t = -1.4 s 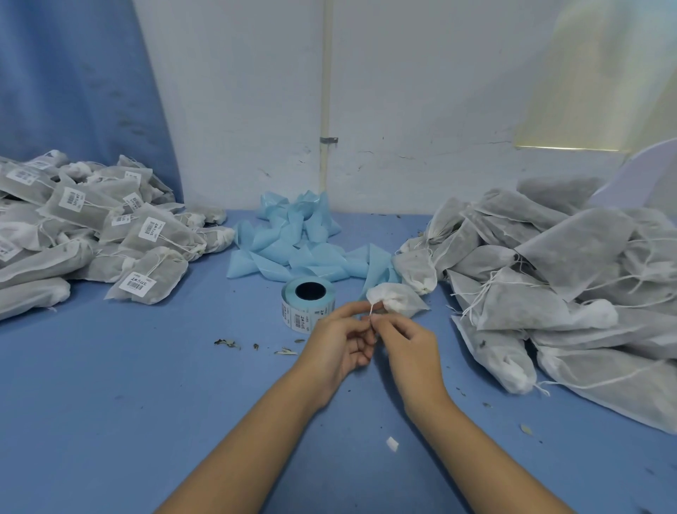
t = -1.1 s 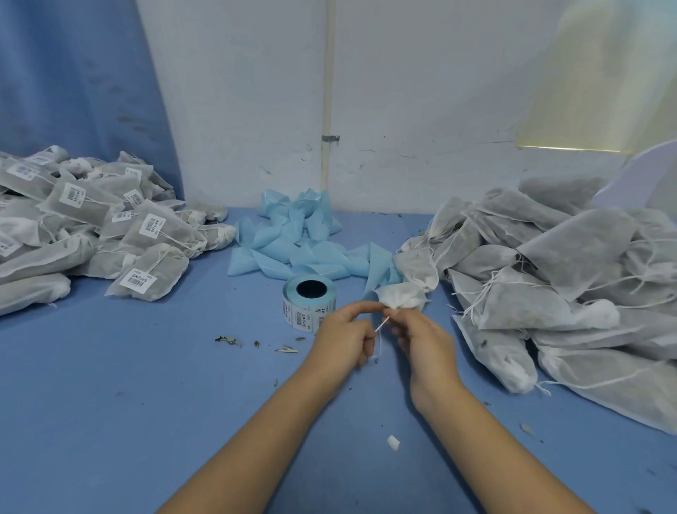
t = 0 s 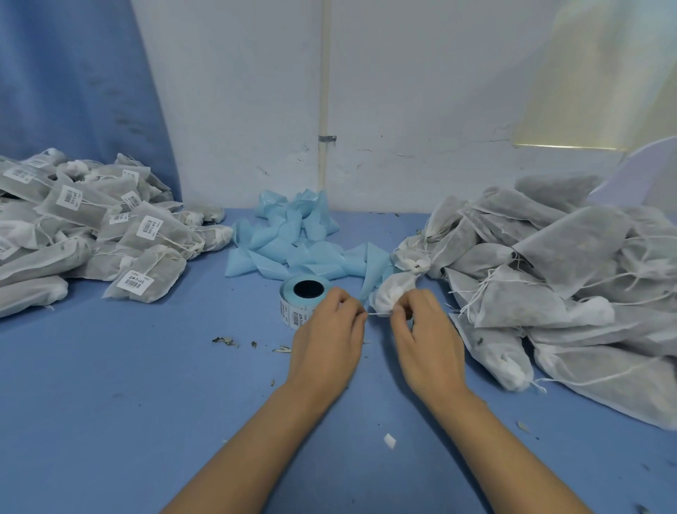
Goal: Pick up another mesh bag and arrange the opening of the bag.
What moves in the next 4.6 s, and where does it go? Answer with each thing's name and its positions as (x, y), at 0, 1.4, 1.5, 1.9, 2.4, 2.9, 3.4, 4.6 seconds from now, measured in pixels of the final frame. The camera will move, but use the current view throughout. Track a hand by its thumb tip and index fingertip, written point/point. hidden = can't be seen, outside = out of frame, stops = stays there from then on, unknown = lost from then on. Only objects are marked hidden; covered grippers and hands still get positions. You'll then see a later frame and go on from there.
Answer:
white mesh drawstring bag: (391, 291) (369, 303) (373, 304) (376, 302) (375, 293) (370, 293) (368, 293) (372, 289)
left hand: (361, 305)/(358, 312) (382, 312)/(379, 316) (377, 307)/(377, 314) (363, 298)/(365, 304) (365, 300)/(375, 306) (371, 307)/(380, 315) (366, 307)/(373, 313) (365, 311)/(367, 314)
right hand: (400, 305)/(399, 317) (398, 301)/(398, 288) (396, 301)/(398, 291) (370, 314)/(365, 316) (372, 314)/(372, 317) (388, 306)/(385, 309) (397, 304)/(397, 302) (398, 305)/(398, 306)

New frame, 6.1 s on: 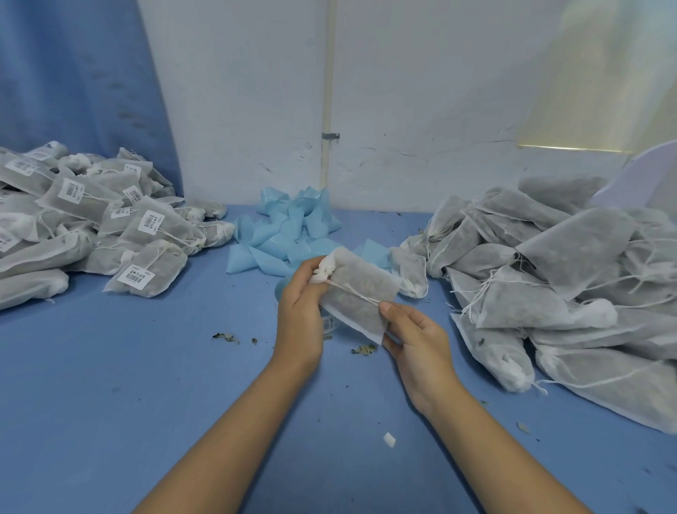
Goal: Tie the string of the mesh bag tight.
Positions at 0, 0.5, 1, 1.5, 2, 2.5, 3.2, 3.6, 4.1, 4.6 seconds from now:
white mesh drawstring bag: (357, 294) (348, 294) (334, 285) (346, 312) (348, 329) (349, 331) (348, 330) (348, 330) (346, 329) (338, 324)
left hand: (329, 281)/(342, 262) (360, 288)/(325, 271) (339, 279)/(338, 264) (342, 310)/(344, 298) (337, 331)/(350, 315) (343, 336)/(356, 320) (345, 333)/(357, 317) (345, 334)/(358, 317) (343, 334)/(341, 321) (334, 320)/(323, 258)
right hand: (381, 305)/(374, 303) (374, 307)/(368, 308) (359, 337)/(347, 299) (361, 329)/(357, 323) (397, 312)/(391, 310) (389, 324)/(404, 278) (382, 311)/(375, 309) (375, 318)/(368, 304) (378, 314)/(372, 306) (396, 306)/(394, 297)

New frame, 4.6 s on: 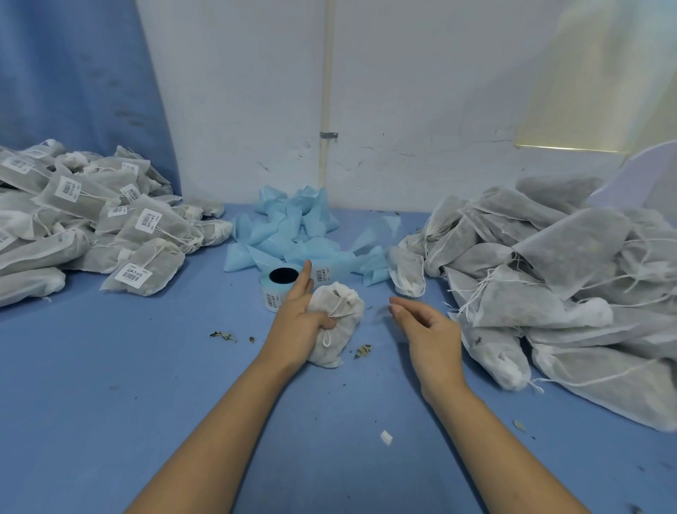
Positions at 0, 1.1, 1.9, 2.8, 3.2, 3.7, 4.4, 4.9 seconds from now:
white mesh drawstring bag: (335, 322) (320, 285) (337, 287) (370, 278) (247, 190) (187, 208) stops
white mesh drawstring bag: (406, 270) (406, 270) (406, 270) (406, 270) (406, 270) (406, 270) (367, 275) (388, 278)
white barcode label: (382, 312) (348, 309) (343, 314) (364, 303) hidden hidden hidden hidden
left hand: (332, 318)/(320, 256) (331, 279)/(311, 268) (343, 272)/(337, 263) (360, 292)/(369, 300) (324, 262)/(292, 243) (350, 281)/(327, 251) (351, 307)/(347, 275) (329, 306)/(347, 280)
right hand: (393, 304)/(391, 295) (350, 312)/(350, 313) (349, 303)/(350, 310) (378, 296)/(373, 294) (389, 298)/(392, 283) (404, 294)/(410, 278) (400, 297)/(385, 278) (395, 304)/(392, 274)

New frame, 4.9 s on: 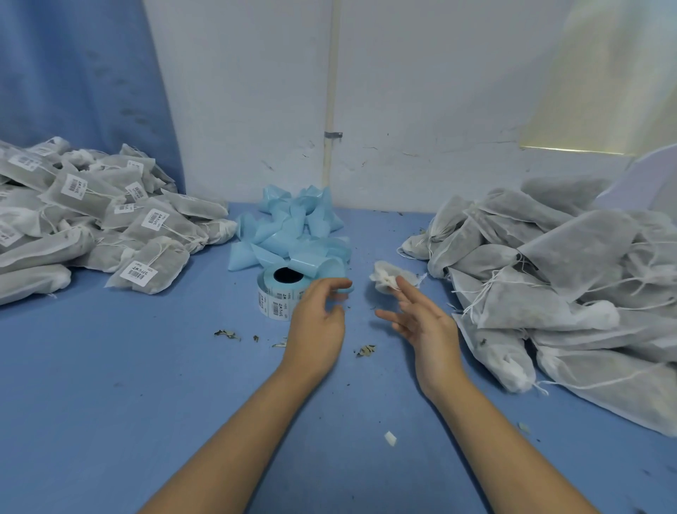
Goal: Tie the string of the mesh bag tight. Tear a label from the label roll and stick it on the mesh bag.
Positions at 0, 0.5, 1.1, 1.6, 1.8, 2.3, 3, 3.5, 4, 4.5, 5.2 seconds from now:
white mesh drawstring bag: (394, 279) (368, 289) (361, 288) (372, 284) (377, 285) (384, 285) (380, 286) (373, 281) (388, 294) (384, 298) (392, 297)
left hand: (333, 305)/(352, 280) (351, 284)/(364, 309) (349, 292)/(356, 299) (366, 316)/(376, 299) (366, 327)/(381, 301) (369, 325)/(386, 311) (371, 315)/(382, 297) (361, 308)/(378, 307) (374, 320)/(374, 335) (351, 294)/(358, 304) (360, 297)/(369, 302)
right hand: (400, 305)/(397, 275) (366, 317)/(361, 297) (355, 326)/(350, 328) (371, 307)/(363, 308) (373, 309)/(368, 310) (393, 304)/(385, 299) (391, 307)/(380, 309) (377, 319)/(371, 273) (386, 310)/(383, 297) (368, 313)/(365, 309) (371, 313)/(365, 314)

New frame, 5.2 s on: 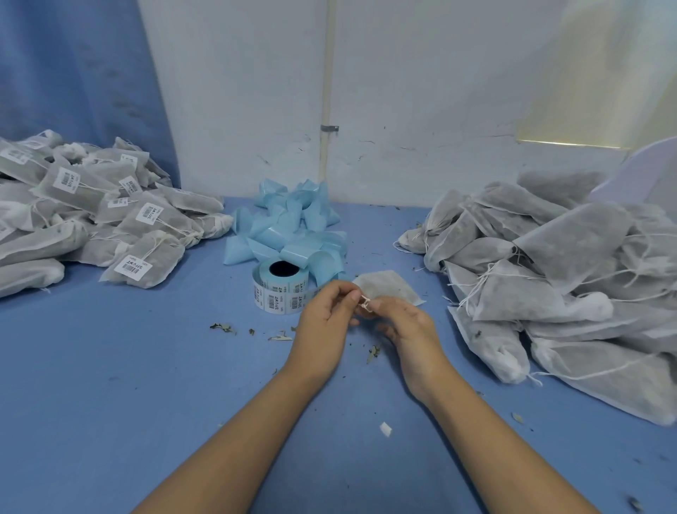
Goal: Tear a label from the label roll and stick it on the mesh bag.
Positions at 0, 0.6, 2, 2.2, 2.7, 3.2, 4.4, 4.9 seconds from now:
white mesh drawstring bag: (387, 289) (387, 290) (374, 297) (362, 287) (342, 285) (352, 282) (305, 315) (346, 331)
left hand: (355, 290)/(365, 295) (360, 293)/(369, 299) (335, 318)/(354, 296) (348, 302)/(352, 282) (299, 272)/(305, 251) (347, 293)/(336, 260) (286, 306)/(283, 313) (332, 329)/(365, 307)
right hand: (366, 306)/(361, 307) (381, 295)/(371, 296) (379, 297)/(385, 300) (388, 295)/(397, 297) (363, 303)/(368, 301) (372, 300)/(378, 303) (375, 317)/(364, 308) (381, 306)/(390, 289)

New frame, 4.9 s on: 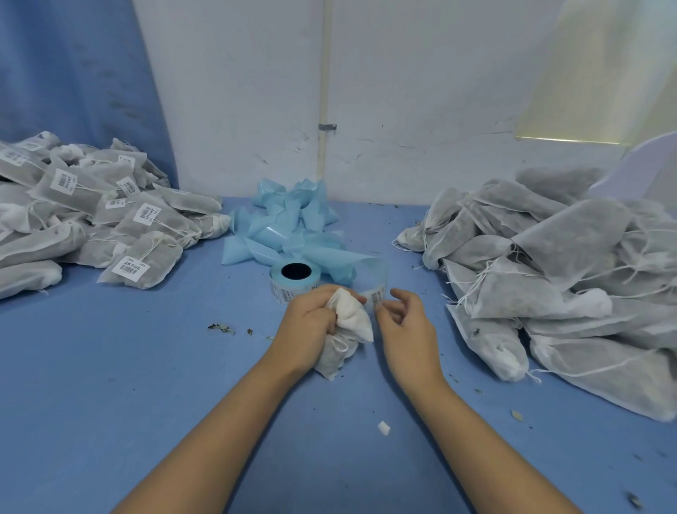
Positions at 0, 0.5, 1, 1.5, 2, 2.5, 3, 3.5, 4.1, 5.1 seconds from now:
white mesh drawstring bag: (344, 330) (345, 332) (343, 327) (337, 305) (331, 281) (326, 267) (323, 257) (313, 253) (336, 271) (364, 270)
white barcode label: (373, 298) (379, 298) (384, 298) (380, 290) (382, 288) (358, 295) (350, 295) (375, 277) (349, 298) (370, 287)
left hand: (330, 328)/(363, 306) (334, 331)/(368, 310) (329, 321)/(360, 299) (330, 307)/(321, 252) (334, 276)/(329, 263) (336, 268)/(328, 252) (332, 254)/(326, 253) (324, 246)/(318, 242) (342, 257)/(337, 266) (360, 282)/(356, 308)
right hand: (380, 304)/(388, 288) (368, 308)/(359, 295) (394, 295)/(387, 291) (392, 294)/(390, 283) (384, 287)/(389, 286) (357, 292)/(354, 293) (348, 296)/(342, 300) (369, 282)/(365, 286) (347, 291)/(349, 306) (381, 281)/(376, 285)

